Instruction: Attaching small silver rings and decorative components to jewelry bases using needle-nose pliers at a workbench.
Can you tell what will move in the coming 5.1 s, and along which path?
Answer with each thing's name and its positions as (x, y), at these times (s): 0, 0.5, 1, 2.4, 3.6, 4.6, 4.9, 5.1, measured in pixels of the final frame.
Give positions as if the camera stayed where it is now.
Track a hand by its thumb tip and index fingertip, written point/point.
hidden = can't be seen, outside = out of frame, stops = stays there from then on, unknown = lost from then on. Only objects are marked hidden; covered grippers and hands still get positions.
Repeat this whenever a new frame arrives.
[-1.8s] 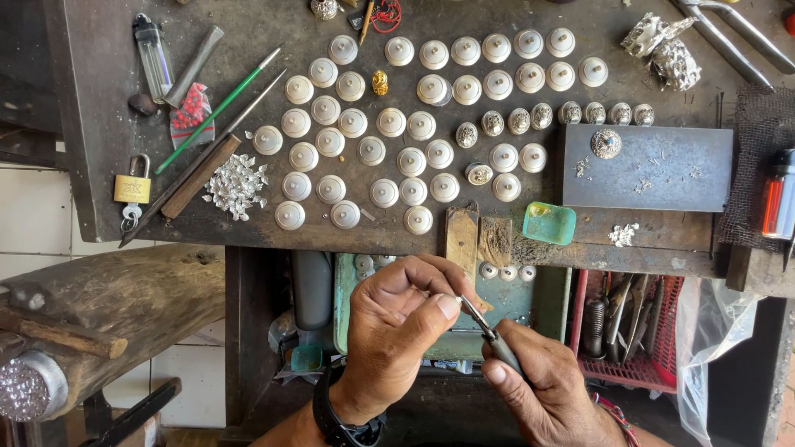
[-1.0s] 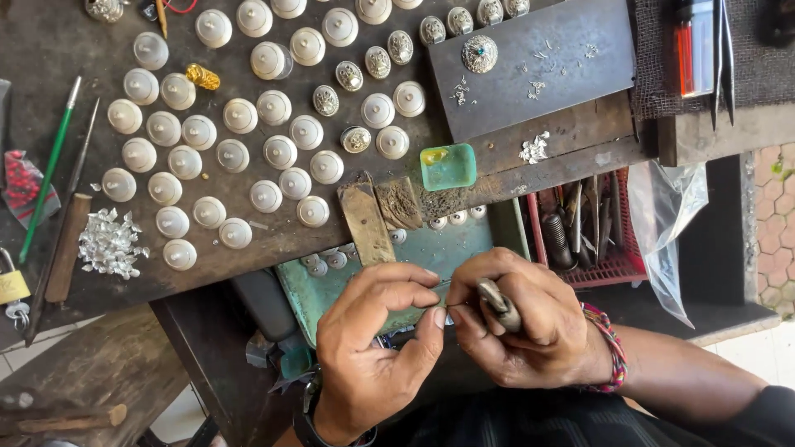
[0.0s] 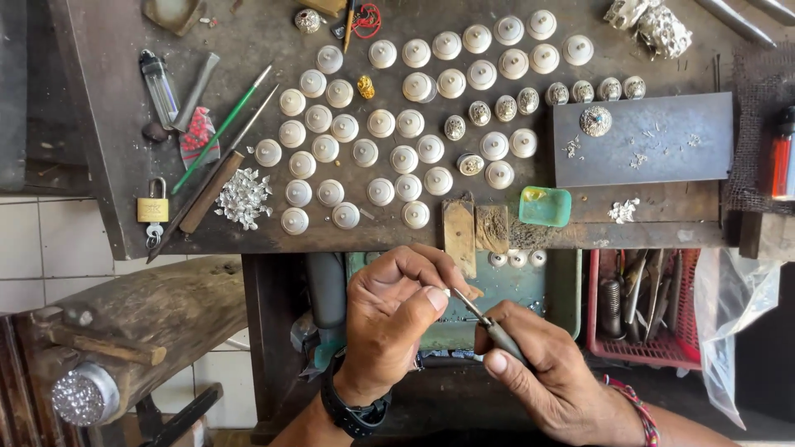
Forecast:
needle-nose pliers with gray handles: (498, 334) (495, 336) (494, 338) (738, 194) hidden (676, 224) (658, 226) (648, 227)
left hand: (441, 293)/(440, 297) (440, 294)/(439, 299) (444, 296)/(441, 299) (528, 328)/(523, 314) (521, 321)/(508, 321) (321, 232)/(321, 224) (234, 225)/(231, 210) (242, 227)/(238, 209)
right hand: (493, 354)/(478, 356) (488, 357)/(476, 356) (489, 358)/(494, 362) (697, 211)/(712, 235) outside (623, 279)/(643, 301) (609, 266)/(595, 271) (608, 264)/(613, 280)

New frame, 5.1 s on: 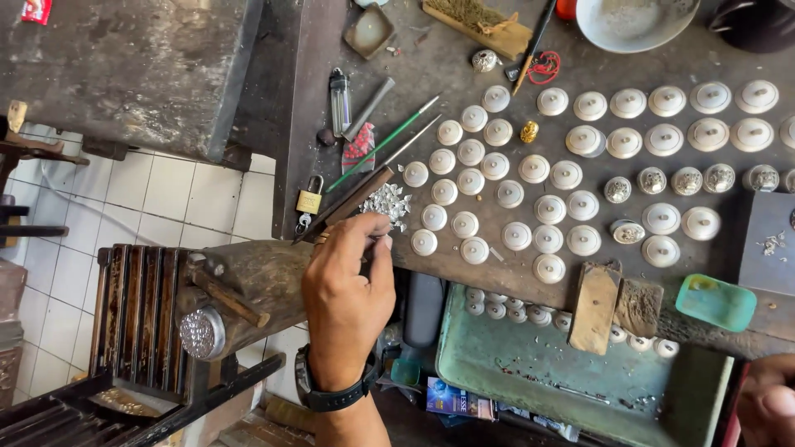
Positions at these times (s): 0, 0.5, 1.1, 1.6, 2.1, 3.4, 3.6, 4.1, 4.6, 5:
needle-nose pliers with gray handles: outside outside outside (757, 446) (738, 428) (613, 418) (613, 418) (607, 419) (660, 441) outside
tiny silver leaf-shaped piece: hidden hidden hidden (687, 425) (672, 424) (579, 360) (579, 362) (579, 362) (596, 381) (644, 424)
left hand: (381, 241)/(385, 225) (393, 231)/(411, 218) (644, 399)/(641, 388) (660, 411)/(656, 404) (665, 420)/(658, 421) (573, 363)/(566, 367) (572, 361)/(567, 370) (571, 362)/(565, 370) (591, 381)/(586, 386) (636, 423)/(633, 431)
right hand: (769, 386)/(770, 407) (770, 390)/(780, 420) (696, 441)/outside (706, 437)/outside (681, 426)/outside (618, 444)/(579, 427) (616, 444)/(581, 431) (611, 444)/(596, 443) outside (653, 440)/outside

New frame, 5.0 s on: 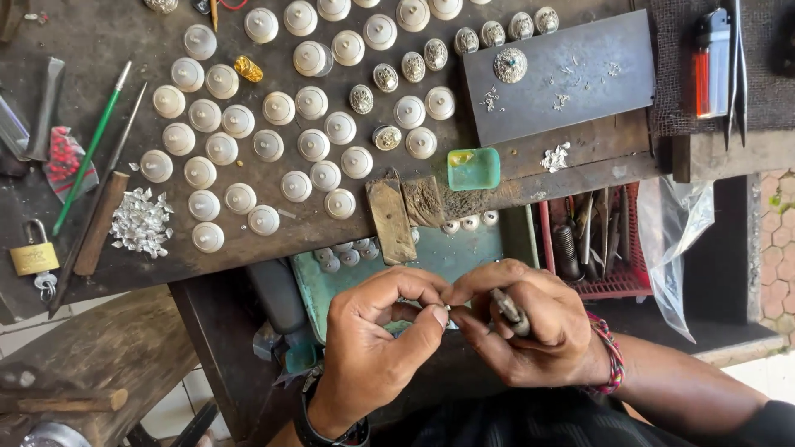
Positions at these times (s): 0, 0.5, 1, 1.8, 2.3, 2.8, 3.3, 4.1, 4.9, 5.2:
needle-nose pliers with gray handles: (512, 313) (507, 319) (442, 312) (434, 317) (436, 317) (487, 314) (519, 307) (505, 295) (436, 316) (432, 317)
tiny silver leaf-shaped piece: (447, 307) (445, 305) (367, 293) (364, 294) (365, 293) (405, 302) (466, 309) (467, 312) (369, 289) (369, 290)
left hand: (441, 310)/(444, 317) (438, 303)/(441, 312) (358, 291)/(366, 296) (355, 292)/(358, 296) (359, 293)/(357, 297) (395, 298)/(401, 302) (458, 308)/(458, 313) (462, 309)/(459, 310) (362, 293)/(367, 298) (362, 294)/(364, 300)
right hand: (458, 316)/(516, 321) (454, 316)/(510, 322) (440, 339)/(439, 344) (433, 341)/(431, 348) (434, 340)/(448, 342) (446, 329)/(497, 334) (483, 307)/(521, 326) (477, 306)/(519, 321) (440, 343)/(429, 346) (434, 344)/(427, 347)

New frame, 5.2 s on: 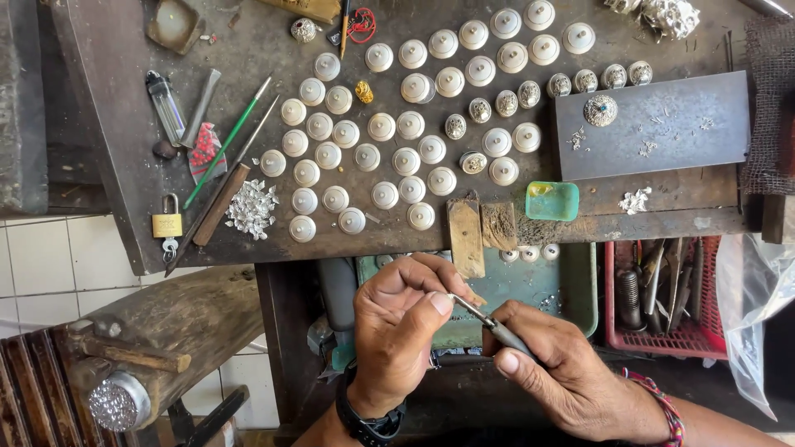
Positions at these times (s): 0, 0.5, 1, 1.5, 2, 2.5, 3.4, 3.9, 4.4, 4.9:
needle-nose pliers with gray handles: (502, 333) (503, 332) (508, 339) (598, 347) (589, 333) (521, 332) (502, 336) (532, 342) (592, 346) (626, 304)
tiny silver leaf-shaped piece: (451, 296) (451, 296) (456, 303) (526, 328) (538, 329) (466, 303) (452, 300) (462, 307) (524, 331) hidden
left hand: (445, 298)/(445, 304) (445, 298)/(446, 304) (449, 305)/(449, 311) (517, 328)/(518, 335) (534, 323)/(531, 324) (460, 302)/(460, 307) (446, 302)/(444, 306) (459, 305)/(459, 315) (514, 329)/(514, 336) (542, 332)/(549, 327)
right hand: (505, 356)/(490, 361) (504, 354)/(497, 362) (507, 360)/(520, 364) (547, 339)/(597, 338) (549, 328)/(571, 338) (524, 356)/(510, 363) (505, 359)/(499, 362) (518, 359)/(528, 361) (534, 338)/(597, 353) (599, 311)/(638, 334)

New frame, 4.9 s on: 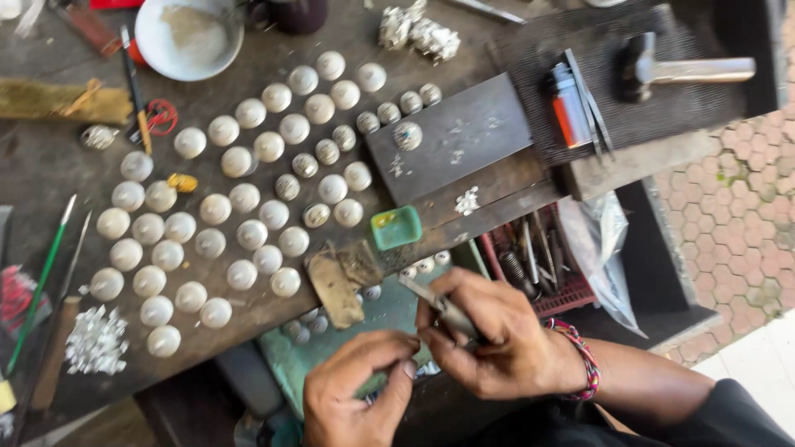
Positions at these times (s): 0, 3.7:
left hand: (408, 358)/(415, 351) (81, 374)/(80, 365)
right hand: (429, 329)/(467, 336) (496, 212)/(494, 202)

